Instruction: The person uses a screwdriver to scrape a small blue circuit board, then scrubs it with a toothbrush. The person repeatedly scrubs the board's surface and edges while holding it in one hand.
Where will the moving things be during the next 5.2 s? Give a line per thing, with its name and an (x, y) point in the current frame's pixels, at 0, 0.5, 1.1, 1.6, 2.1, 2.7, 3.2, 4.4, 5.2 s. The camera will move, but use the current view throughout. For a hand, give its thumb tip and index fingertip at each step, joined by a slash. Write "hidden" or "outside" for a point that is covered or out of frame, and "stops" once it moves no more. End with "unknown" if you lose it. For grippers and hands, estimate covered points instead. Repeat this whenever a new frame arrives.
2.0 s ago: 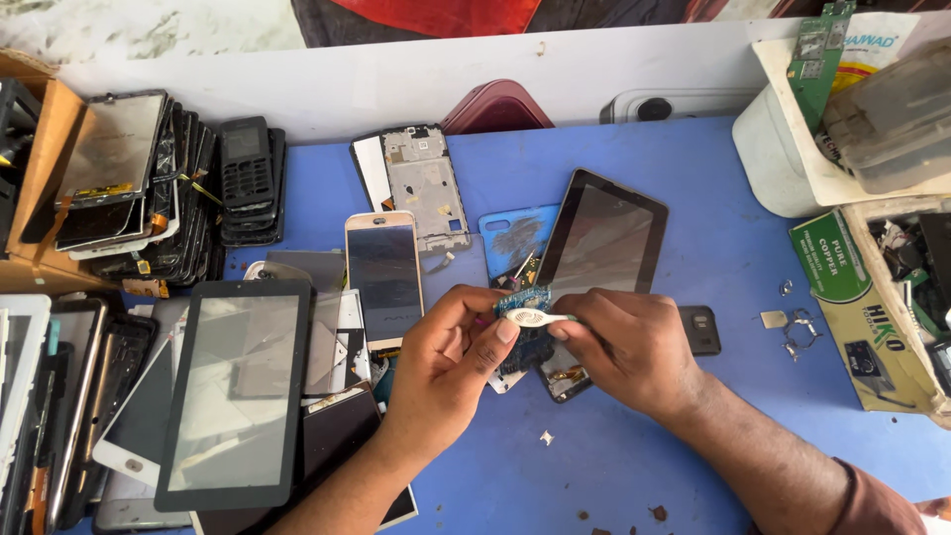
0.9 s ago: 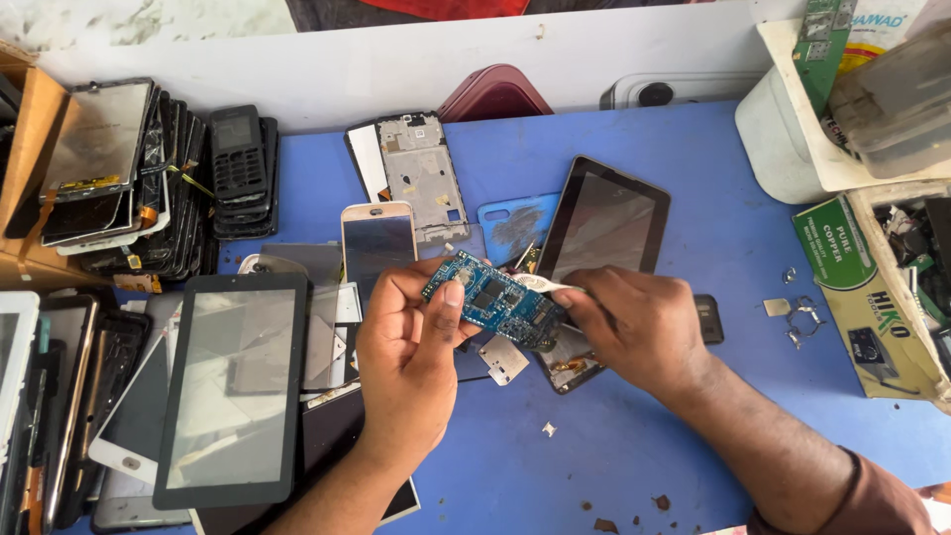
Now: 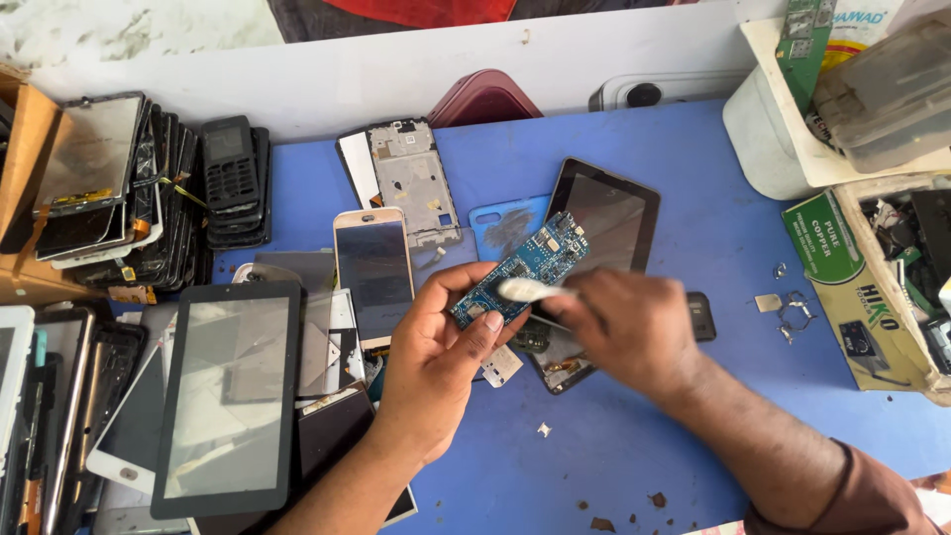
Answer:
small blue circuit board: (520, 272) (518, 273) (520, 284) (523, 282) (509, 296) (518, 308) (508, 302) (502, 282) (502, 279)
white and green toothbrush: (550, 291) (588, 254) (598, 244) (538, 310) (574, 265) (557, 301) (581, 264) (573, 270) (540, 306)
left hand: (499, 315)/(495, 269) (497, 320)/(502, 263) (502, 322)/(510, 273) (502, 322)/(507, 282) (500, 321)/(485, 309) (509, 332)/(488, 327) (496, 325)/(481, 320) (485, 312)/(474, 302) (488, 318)/(490, 272)
right hand: (558, 291)/(586, 292) (576, 270)/(599, 281) (577, 268)/(601, 275) (552, 306)/(582, 306) (564, 281)/(584, 282) (563, 299)/(581, 297) (564, 282)/(586, 288) (557, 296)/(580, 298) (547, 315)/(574, 311)

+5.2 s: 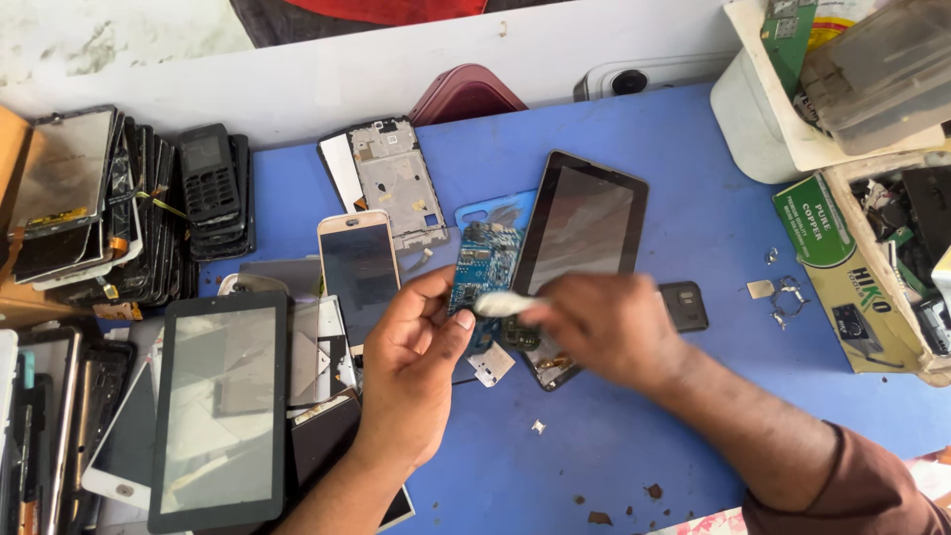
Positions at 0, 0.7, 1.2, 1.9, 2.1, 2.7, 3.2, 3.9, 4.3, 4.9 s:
small blue circuit board: (483, 279) (461, 283) (420, 278) (430, 278) (436, 288) (447, 284) (435, 290) (413, 283) (421, 286) (428, 286)
white and green toothbrush: (525, 303) (524, 301) (506, 324) (530, 300) (494, 353) (537, 295) (534, 295) (498, 320) (528, 277) (521, 294)
left hand: (470, 320)/(471, 272) (457, 306)/(448, 287) (430, 299)/(417, 270) (436, 302)/(455, 273) (441, 303)/(458, 274) (455, 303)/(456, 282) (455, 304)/(456, 279) (436, 292)/(432, 257) (441, 293)/(444, 267) (444, 294)/(448, 269)
right hand: (532, 312)/(559, 307) (516, 328)/(542, 316) (510, 339)/(539, 325) (519, 326)/(544, 312) (509, 358)/(533, 336) (538, 304)/(558, 295) (528, 314)/(549, 307) (516, 324)/(551, 310) (520, 301)/(549, 293) (525, 304)/(550, 298)

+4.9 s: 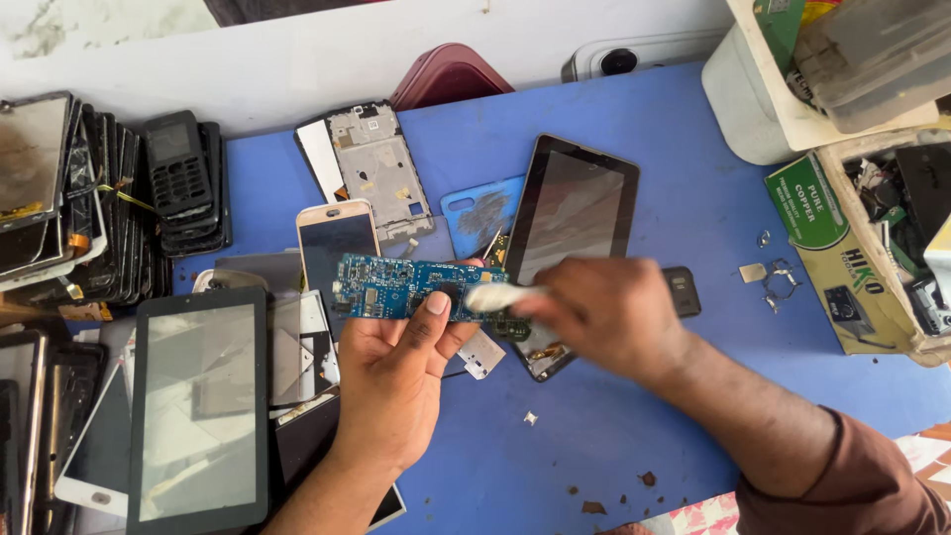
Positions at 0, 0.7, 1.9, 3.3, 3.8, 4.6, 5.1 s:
small blue circuit board: (421, 290) (415, 289) (425, 292) (314, 276) (358, 284) (370, 280) (384, 282)
white and green toothbrush: (517, 294) (494, 328) (537, 279) (420, 326) (473, 291) (487, 276) (477, 277)
left hand: (438, 298)/(441, 271) (435, 299)/(435, 267) (441, 306)/(429, 275) (348, 287)/(321, 261) (346, 288)/(367, 258) (362, 301)/(377, 248) (337, 306)/(382, 253)
right hand: (521, 304)/(547, 297) (508, 330)/(537, 309) (532, 293)/(552, 292) (489, 313)/(465, 293) (518, 292)/(506, 288) (531, 278)/(523, 267) (520, 285)/(517, 263)

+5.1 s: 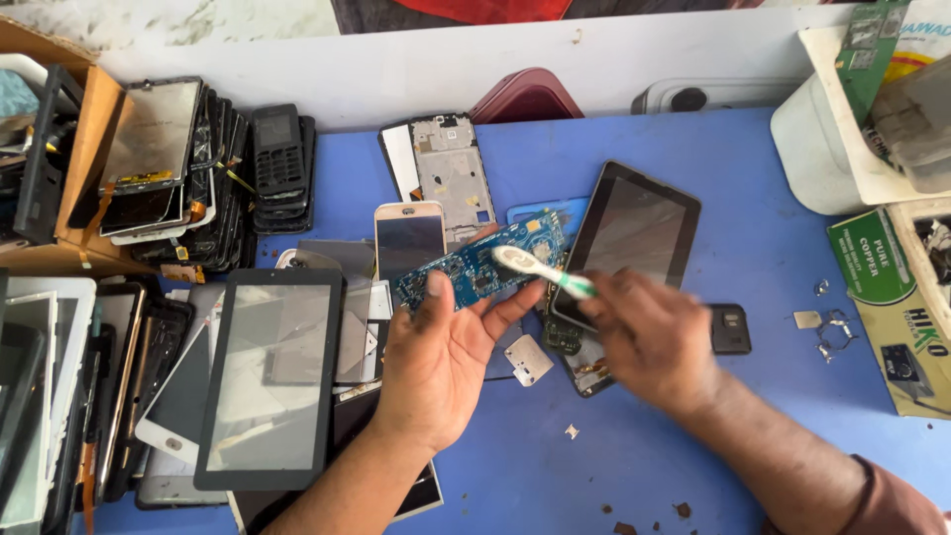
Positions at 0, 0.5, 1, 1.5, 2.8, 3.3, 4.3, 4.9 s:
small blue circuit board: (480, 262) (500, 264) (501, 261) (502, 263) (488, 259) (493, 260) (519, 267) (515, 271)
white and green toothbrush: (556, 276) (594, 229) (543, 284) (537, 290) (586, 239) (544, 286) (596, 227) (574, 257)
left hand: (437, 277)/(479, 236) (487, 292)/(490, 244) (489, 292)/(488, 241) (492, 291)/(493, 233) (474, 289)/(473, 234) (477, 289)/(482, 232) (510, 303)/(511, 234) (502, 306)/(509, 240)
right hand: (597, 290)/(598, 268) (611, 276)/(613, 266) (596, 305)/(586, 291) (586, 302)/(587, 280) (605, 284)/(602, 267) (590, 304)/(585, 291) (606, 279)/(610, 271) (603, 287)/(608, 284)

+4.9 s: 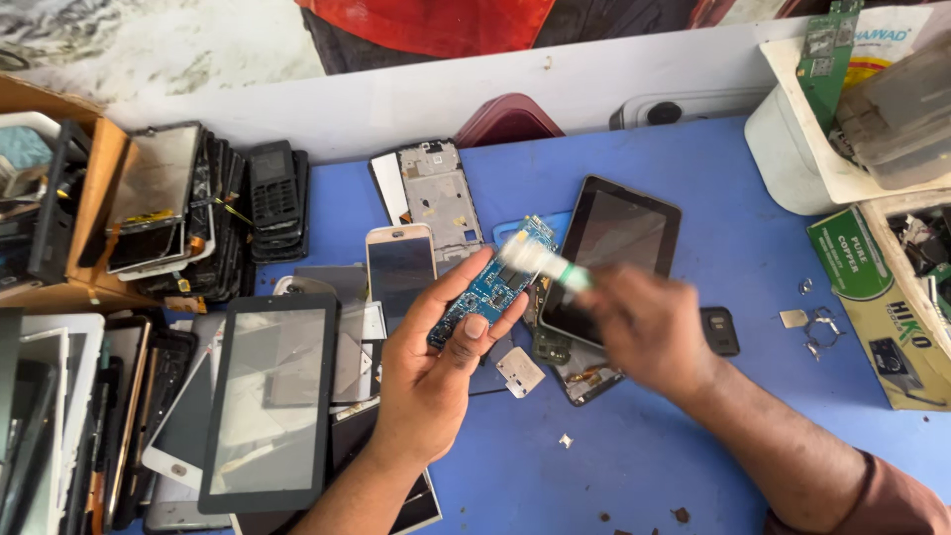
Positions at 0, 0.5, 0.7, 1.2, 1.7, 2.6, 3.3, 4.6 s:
white and green toothbrush: (557, 267) (528, 311) (576, 252) (532, 289) (534, 323) hidden (572, 275) (532, 311)
left hand: (479, 319)/(486, 255) (465, 309)/(474, 261) (463, 313)/(474, 271) (450, 307)/(467, 274) (467, 316)/(482, 284) (543, 266)/(549, 246) (453, 315)/(469, 291) (448, 297)/(475, 274)
right hand: (586, 295)/(591, 293) (574, 316)/(577, 302) (595, 296)/(592, 280) (579, 310)/(574, 292) (558, 316)/(589, 309) (577, 326)/(586, 317) (562, 306)/(605, 305) (566, 299)/(599, 307)

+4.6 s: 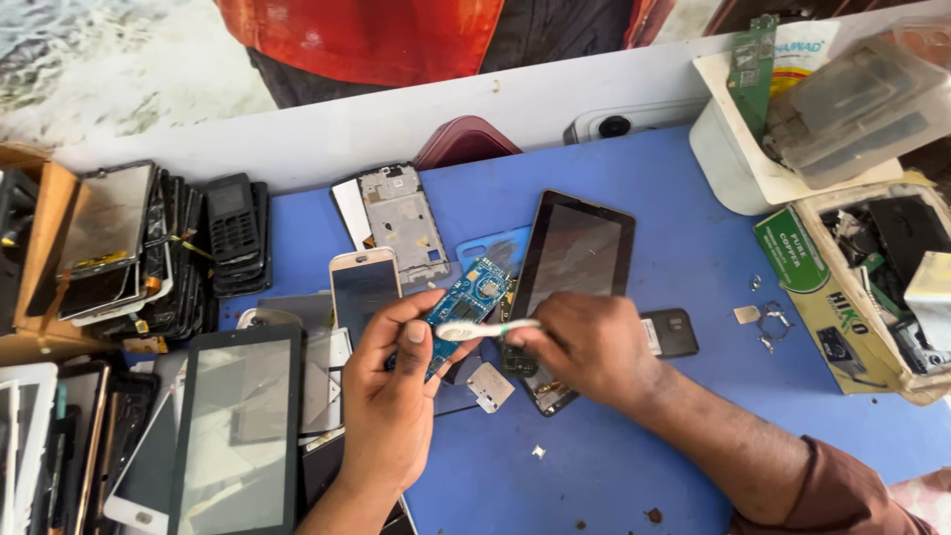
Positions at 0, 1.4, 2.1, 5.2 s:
left hand: (414, 324)/(441, 298) (420, 334)/(453, 293) (415, 323)/(443, 287) (553, 279)/(554, 251)
right hand: (531, 314)/(565, 318) (530, 323)/(554, 317) (517, 334)/(553, 324) (499, 339)/(511, 325)

